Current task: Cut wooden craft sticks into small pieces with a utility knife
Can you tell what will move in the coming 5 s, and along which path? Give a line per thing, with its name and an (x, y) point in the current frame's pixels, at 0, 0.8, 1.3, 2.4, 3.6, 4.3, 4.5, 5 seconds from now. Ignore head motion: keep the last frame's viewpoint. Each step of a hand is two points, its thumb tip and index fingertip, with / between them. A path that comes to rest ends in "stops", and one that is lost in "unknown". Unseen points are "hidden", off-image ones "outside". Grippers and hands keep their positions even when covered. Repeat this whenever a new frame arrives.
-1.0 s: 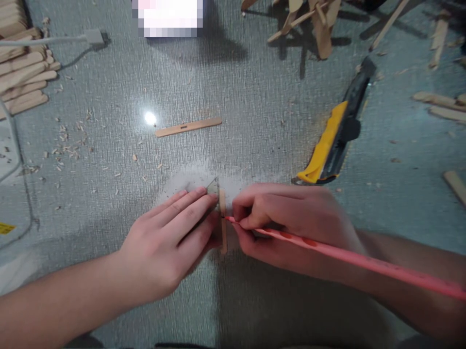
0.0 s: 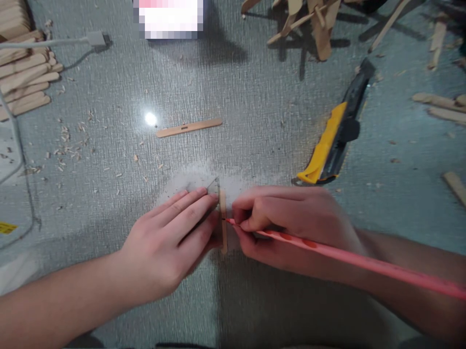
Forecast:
pink pencil: (348, 257) (346, 257) (346, 257) (353, 251) hidden hidden hidden (465, 206)
wooden craft stick: (224, 222) (224, 222) (224, 222) (223, 222) hidden (215, 220) stops
small clear triangular ruler: (214, 197) (214, 197) (214, 197) (211, 195) (196, 221) (183, 214) (177, 219) (180, 223)
yellow and black utility knife: (337, 131) (337, 131) (337, 131) (337, 131) (337, 131) (337, 131) (337, 131) (367, 104)
left hand: (209, 238)/(214, 222) (209, 236)/(215, 223) (211, 238)/(214, 223) (214, 239)/(213, 224) (180, 234)/(179, 220) (159, 239)/(165, 234) (151, 242)/(163, 238) (164, 245)/(176, 225)
right hand: (242, 224)/(257, 239) (242, 221)/(259, 237) (241, 222)/(256, 238) (262, 225)/(253, 229) unknown

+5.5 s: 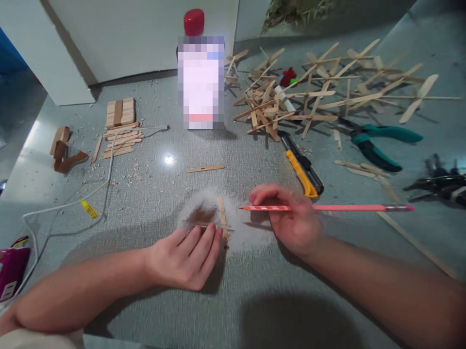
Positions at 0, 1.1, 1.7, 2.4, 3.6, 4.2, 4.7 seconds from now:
pink pencil: (326, 207) (303, 221) (306, 227) (300, 225) (294, 221) (294, 219) (298, 215)
small clear triangular ruler: (206, 229) (214, 221) (215, 218) (216, 218) (216, 217) (215, 218) (216, 223)
left hand: (215, 252)/(220, 237) (217, 244)/(226, 231) (229, 258)/(228, 231) (219, 245)/(227, 231) stops
right hand: (285, 193)/(258, 208) (267, 229)/(233, 220) (269, 228)/(241, 230) (268, 227)/(241, 229) (268, 224)/(239, 226) (267, 222)/(239, 226) (243, 214)/(246, 219)

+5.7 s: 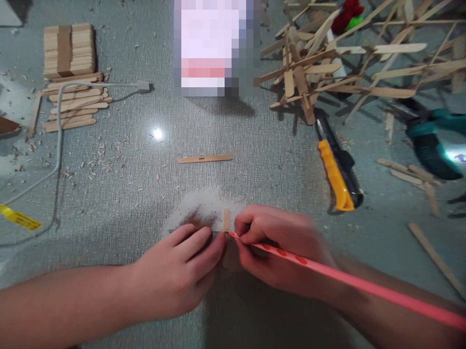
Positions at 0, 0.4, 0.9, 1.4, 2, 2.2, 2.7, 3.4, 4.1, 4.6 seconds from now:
pink pencil: (349, 280) (349, 279) (350, 277) (351, 278) (358, 266) (361, 284) (395, 297) (447, 243) (459, 245) hidden
wooden craft stick: (226, 238) (227, 238) (227, 238) (227, 238) (226, 240) (225, 240) (224, 237) (217, 228) (197, 209) (185, 198)
small clear triangular ruler: (213, 235) (212, 235) (212, 235) (213, 236) (211, 238) (210, 240) (210, 245) (209, 230) (207, 214) hidden
left hand: (214, 267)/(220, 255) (214, 267)/(220, 254) (213, 266)/(220, 253) (213, 265)/(220, 255) (217, 266)/(225, 250) (217, 269)/(224, 253) (216, 280)/(218, 268) (213, 265)/(226, 250) (201, 237)/(205, 217) (195, 230)/(203, 214)
right hand: (241, 237)/(254, 251) (242, 238)/(257, 252) (243, 238)/(256, 252) (243, 238)/(254, 252) (246, 236)/(257, 248) (245, 235)/(247, 244) (250, 233)/(249, 246) (299, 208)/(282, 229) (311, 207)/(299, 210) unknown

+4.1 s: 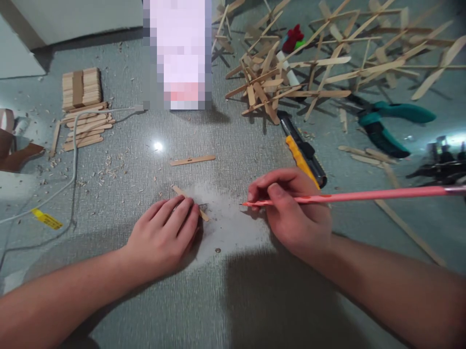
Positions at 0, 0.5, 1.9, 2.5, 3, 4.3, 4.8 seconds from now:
pink pencil: (354, 197) hidden (335, 244) (328, 247) (321, 249) stops
wooden craft stick: (191, 204) (180, 195) (195, 219) stops
small clear triangular ruler: (199, 207) hidden (175, 212) (183, 211) (184, 213) (195, 224) (196, 224)
left hand: (195, 226)/(198, 209) (190, 222)/(195, 206) (198, 246)/(205, 231) (184, 229)/(188, 211) (177, 237)/(184, 213) (194, 234)/(200, 225) (194, 234)/(202, 222)

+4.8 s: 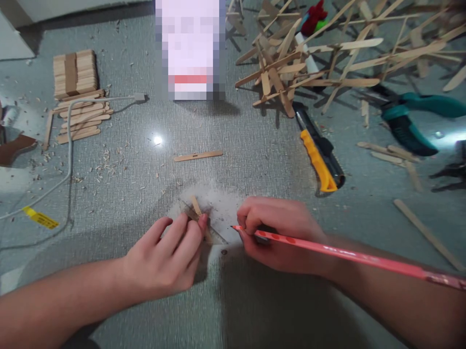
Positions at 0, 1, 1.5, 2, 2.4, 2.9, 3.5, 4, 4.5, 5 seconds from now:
pink pencil: (347, 255) (295, 275) (258, 260) (259, 261) (260, 264) (262, 268) (263, 266) (264, 264) (321, 252) (323, 238)
wooden craft stick: (202, 220) (201, 220) (201, 220) (211, 229) (218, 229) stops
small clear triangular ruler: (201, 225) (201, 231) (209, 228) (213, 231) (216, 231) (215, 229) stops
left hand: (199, 235)/(207, 223) (200, 242)/(210, 230) (222, 262)/(202, 215) (218, 259)/(212, 217) (217, 250)/(218, 217) (213, 249)/(216, 230) (210, 247)/(215, 233) (211, 247)/(218, 232) (212, 247)/(219, 230) (213, 247)/(216, 237)
right hand: (246, 230)/(257, 241) (244, 235)/(227, 239) (233, 235)/(219, 233) (231, 234)/(224, 234) (230, 236)/(226, 239) (231, 236)/(227, 239) (232, 233)/(226, 238) (234, 230)/(228, 237) (262, 226)/(240, 226) (236, 227)/(246, 236)

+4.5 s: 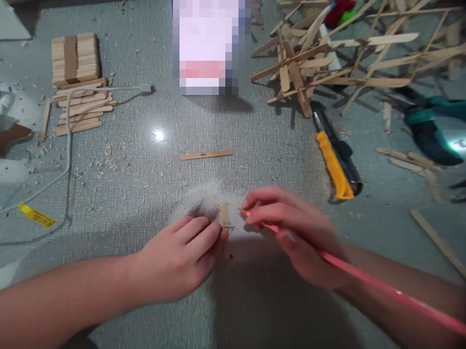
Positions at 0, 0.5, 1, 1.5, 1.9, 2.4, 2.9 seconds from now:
pink pencil: (349, 269) (346, 252) (345, 258) (346, 254) (346, 253) (382, 254) (320, 327)
left hand: (218, 252)/(225, 234) (218, 252)/(221, 241) (219, 252)/(220, 245) (218, 253)/(221, 243) (219, 253)/(222, 242) (216, 254)/(215, 245) (199, 230)/(195, 229)
right hand: (279, 236)/(250, 232) (245, 233)/(257, 243) (243, 233)/(258, 245) (243, 232)/(255, 243) (242, 232)/(256, 243) (247, 221)/(264, 233) (247, 242)/(233, 246)

